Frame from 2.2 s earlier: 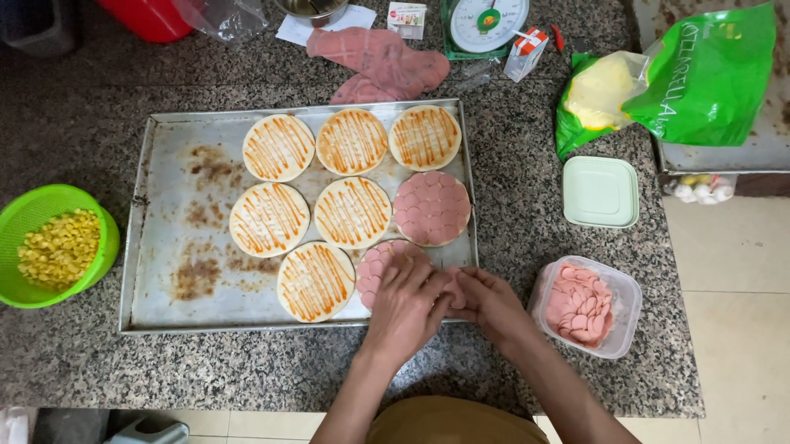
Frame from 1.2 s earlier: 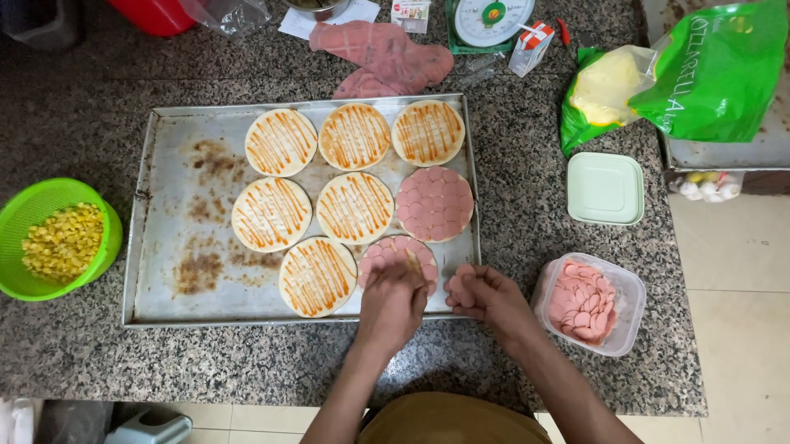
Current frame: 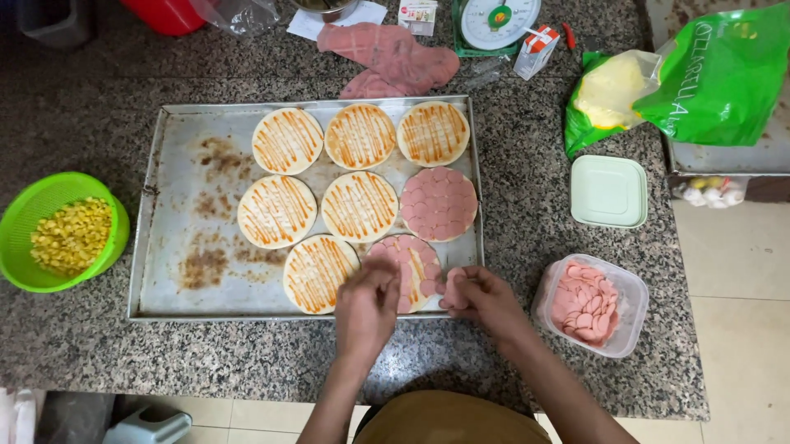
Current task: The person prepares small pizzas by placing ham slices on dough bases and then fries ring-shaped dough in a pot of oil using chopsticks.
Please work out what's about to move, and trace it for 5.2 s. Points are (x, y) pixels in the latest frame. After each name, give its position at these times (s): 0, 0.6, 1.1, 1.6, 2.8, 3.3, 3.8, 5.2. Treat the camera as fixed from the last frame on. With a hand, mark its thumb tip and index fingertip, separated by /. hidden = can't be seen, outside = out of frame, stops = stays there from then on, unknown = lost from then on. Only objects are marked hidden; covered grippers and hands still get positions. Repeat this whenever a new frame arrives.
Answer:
left hand: (403, 284)/(401, 289) (417, 296)/(410, 291) (438, 283)/(441, 277) (429, 273)/(428, 274) (440, 279)/(440, 279) (410, 271)/(407, 276) (417, 268)/(409, 269) (413, 281)/(405, 277)

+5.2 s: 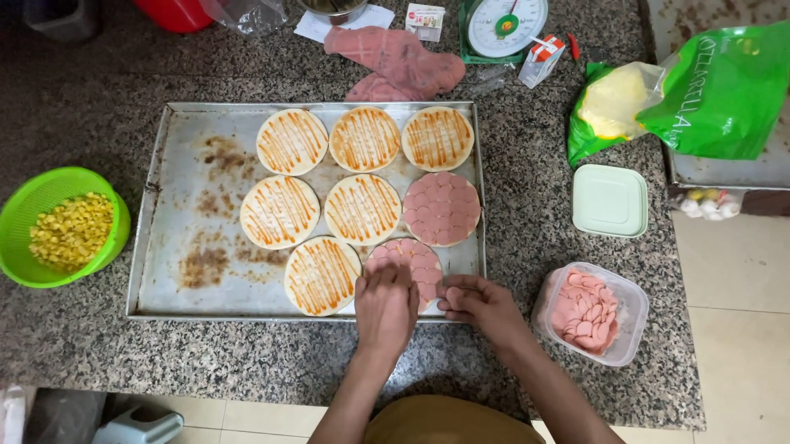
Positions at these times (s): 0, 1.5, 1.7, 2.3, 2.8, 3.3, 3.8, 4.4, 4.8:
handful of ham slices: (453, 297) (453, 298) (456, 298) (452, 315) (407, 313) (367, 242) (378, 222) (389, 206) (389, 211)
left hand: (416, 285)/(408, 282) (410, 293)/(418, 283) (388, 294)/(399, 281) (450, 328)/(449, 310) (411, 331)/(401, 328) (355, 243)/(353, 245) (367, 208)/(369, 210) (355, 175)/(356, 178) (366, 172)/(356, 179)
right hand: (451, 293)/(446, 283) (453, 293)/(444, 285) (457, 292)/(446, 284) (452, 305)/(441, 293) (410, 310)/(399, 300) (370, 237)/(367, 230) (380, 214)/(376, 214) (385, 200)/(386, 192) (387, 205)/(389, 198)

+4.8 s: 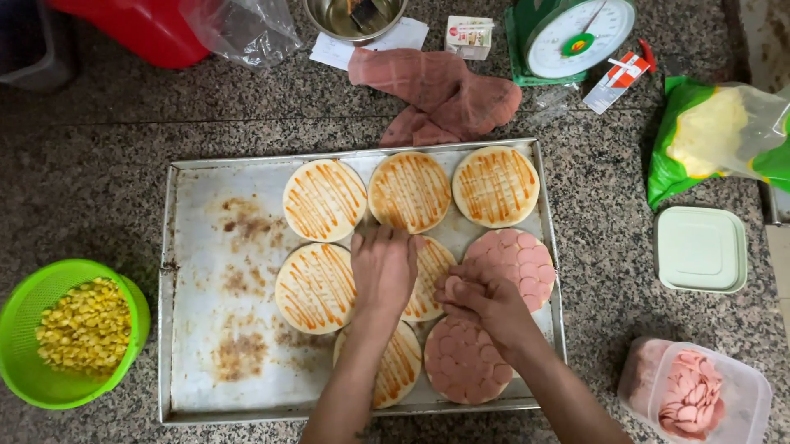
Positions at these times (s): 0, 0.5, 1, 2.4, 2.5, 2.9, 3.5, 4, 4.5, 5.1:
left hand: (419, 239)/(406, 245) (415, 256)/(425, 247) (396, 274)/(404, 276) (440, 299)/(434, 298) (441, 305)/(433, 301) (395, 278)/(405, 291) (411, 271)/(407, 280) (436, 307)/(437, 294) (417, 299)/(421, 296) (408, 292)/(409, 290)
right hand: (452, 285)/(448, 267) (459, 278)/(444, 273) (447, 298)/(440, 284) (454, 297)/(441, 280) (455, 303)/(438, 281) (465, 288)/(469, 294) (458, 287)/(456, 282) (450, 296)/(443, 295) (465, 293)/(452, 288) (467, 294)/(454, 290)

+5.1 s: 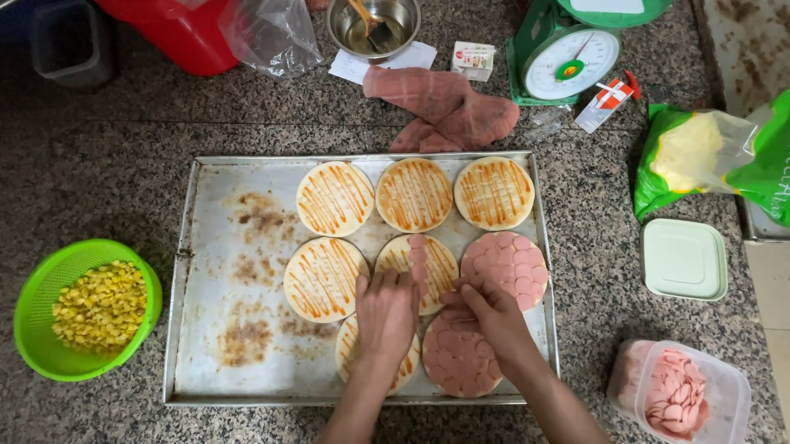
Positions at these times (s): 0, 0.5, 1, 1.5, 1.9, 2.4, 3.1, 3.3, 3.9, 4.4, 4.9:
handful of ham slices: (459, 294) (579, 319) (602, 333) (625, 348) (648, 362) (467, 338) (473, 314) (472, 314) (447, 310) (456, 287) (458, 282)
left hand: (410, 286)/(411, 284) (430, 309)/(433, 297) (475, 343)/(469, 349) (478, 355)/(473, 354) (504, 362)/(502, 361) (465, 336)/(463, 333) (422, 305)/(416, 314) (419, 306)/(414, 313) (444, 307)/(437, 304) (386, 244)/(386, 250) (394, 238)/(392, 250)
right hand: (465, 287)/(453, 285) (589, 311)/(576, 303) (672, 410)/(713, 429) (697, 424)/(706, 420) (667, 367)/(639, 349) (462, 347)/(450, 328) (472, 313)/(471, 311) (470, 314)/(469, 314) (446, 307)/(441, 298) (450, 282)/(445, 274) (458, 279)/(449, 274)

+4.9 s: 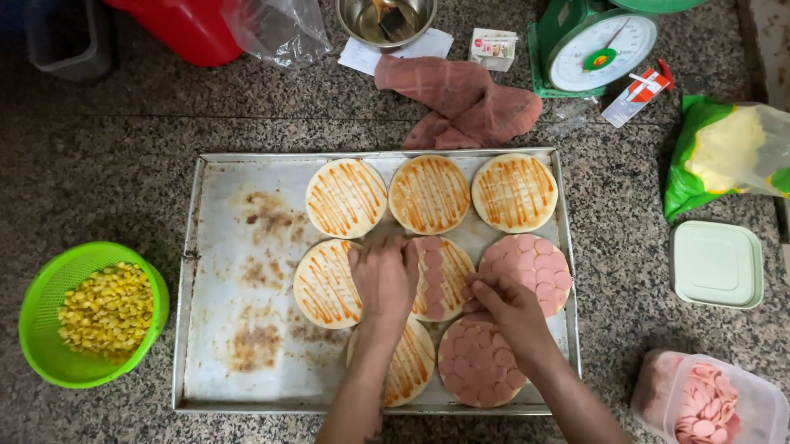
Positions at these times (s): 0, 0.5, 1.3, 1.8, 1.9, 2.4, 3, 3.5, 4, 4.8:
left hand: (409, 241)/(406, 254) (412, 239)/(405, 258) (606, 350)/(635, 304) unknown
right hand: (477, 286)/(467, 280) (481, 284)/(468, 282) (649, 409)/(603, 364) outside outside unknown

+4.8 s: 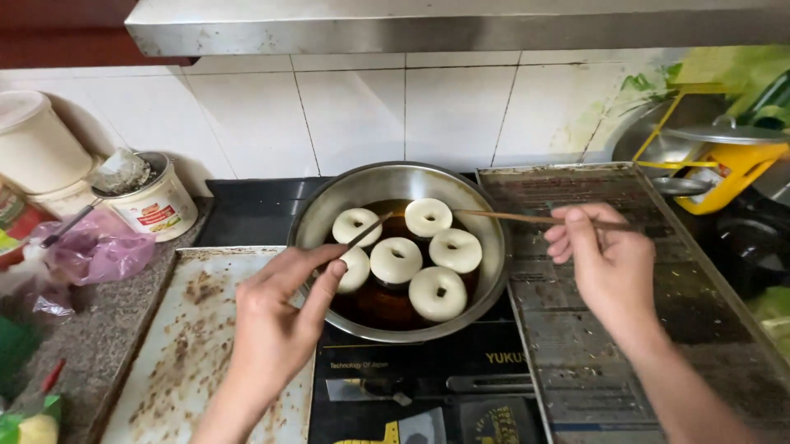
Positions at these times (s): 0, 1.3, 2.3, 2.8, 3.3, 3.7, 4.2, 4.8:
wooden chopstick: (352, 243) (359, 221) (365, 212) (350, 212) (342, 231) (347, 232) (360, 209) (365, 217)
wooden chopstick: (537, 220) (466, 202) (471, 204) (460, 185) (446, 192) (449, 199) (453, 206) (469, 208)
ring-shaped dough: (428, 217) (421, 211) (404, 204) (397, 201) (397, 201) (394, 206) (402, 203) (399, 202)
left hand: (342, 268)/(346, 248) (353, 218)/(363, 213) (342, 206)/(352, 197) (325, 197)/(335, 192) (335, 232)/(344, 225) (340, 231)/(349, 225) (344, 209)/(353, 201) (353, 224)/(360, 215)
right hand: (570, 217)/(550, 233) (468, 194)/(462, 195) (480, 181)/(471, 188) (469, 175)/(458, 175) (448, 189)/(439, 186) (452, 194)/(442, 194) (460, 194)/(450, 200) (482, 192)/(471, 197)

